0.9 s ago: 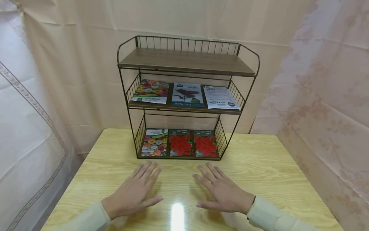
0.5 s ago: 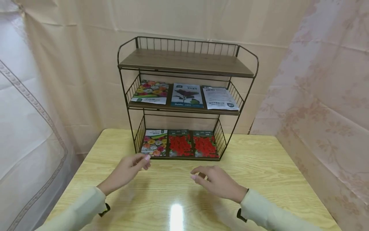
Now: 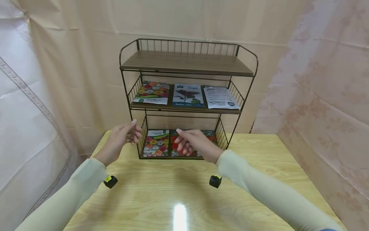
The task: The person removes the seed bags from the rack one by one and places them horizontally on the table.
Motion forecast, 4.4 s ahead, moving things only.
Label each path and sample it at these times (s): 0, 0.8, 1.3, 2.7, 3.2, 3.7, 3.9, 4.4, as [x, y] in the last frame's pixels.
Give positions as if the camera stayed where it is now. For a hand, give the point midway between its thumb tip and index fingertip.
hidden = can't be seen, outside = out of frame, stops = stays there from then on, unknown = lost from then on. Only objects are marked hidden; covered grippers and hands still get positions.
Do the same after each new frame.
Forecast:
left hand: [139, 126] [140, 115] [142, 111] [140, 110] [141, 109] [141, 109] [142, 110] [138, 113]
right hand: [178, 137] [164, 113] [162, 109] [163, 111] [163, 110] [162, 112] [164, 116] [161, 119]

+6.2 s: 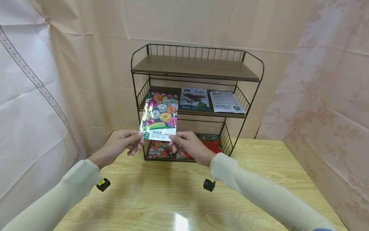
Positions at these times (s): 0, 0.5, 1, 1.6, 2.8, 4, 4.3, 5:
seed packet with multicolored flowers: [160, 116] [158, 122] [155, 127] [152, 135] [151, 151] [147, 162] [144, 166] [137, 169]
left hand: [143, 139] [141, 147] [136, 154] [134, 163] [131, 177] [129, 187] [126, 190] [118, 194]
right hand: [171, 141] [170, 148] [166, 155] [164, 163] [162, 179] [157, 189] [154, 192] [145, 195]

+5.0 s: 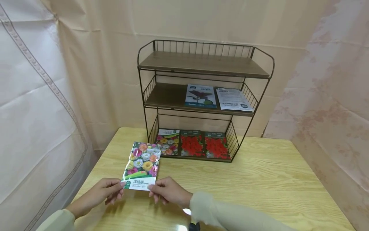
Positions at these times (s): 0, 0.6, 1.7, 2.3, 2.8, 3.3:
seed packet with multicolored flowers: [142, 166] [135, 168] [127, 172] [121, 180] [119, 183] [114, 185]
left hand: [124, 189] [117, 192] [108, 196] [102, 203] [97, 207] [90, 209]
right hand: [150, 192] [143, 194] [134, 197] [130, 204] [127, 208] [120, 210]

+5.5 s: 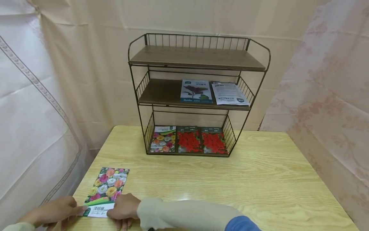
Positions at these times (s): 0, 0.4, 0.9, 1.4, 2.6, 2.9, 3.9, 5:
right hand: [113, 220] [113, 214] [126, 197] [134, 188] [160, 163] [165, 158] [178, 142] [192, 123]

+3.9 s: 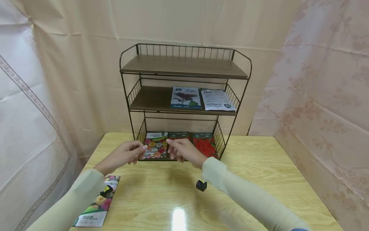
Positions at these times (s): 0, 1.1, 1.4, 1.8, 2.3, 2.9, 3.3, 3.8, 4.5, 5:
seed packet with purple leaves: [186, 98] [186, 98] [186, 98] [186, 98] [186, 98] [186, 100] [187, 102] [186, 103] [186, 104] [184, 106]
left hand: [146, 150] [162, 132] [165, 126] [170, 118] [173, 114] [173, 114] [176, 113] [176, 115] [176, 116] [173, 120]
right hand: [169, 146] [182, 127] [187, 121] [194, 114] [195, 112] [195, 115] [198, 117] [198, 116] [197, 118] [196, 121]

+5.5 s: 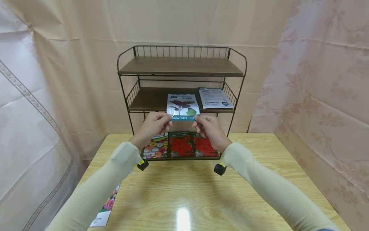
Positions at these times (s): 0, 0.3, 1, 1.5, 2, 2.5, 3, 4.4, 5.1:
seed packet with purple leaves: [183, 107] [182, 107] [183, 108] [183, 109] [183, 113] [181, 115] [178, 118] [171, 127] [169, 136]
left hand: [172, 121] [171, 122] [171, 125] [170, 127] [169, 132] [167, 136] [164, 141] [155, 153] [153, 162]
right hand: [195, 121] [195, 123] [195, 120] [196, 123] [197, 127] [196, 131] [194, 136] [187, 147] [184, 155]

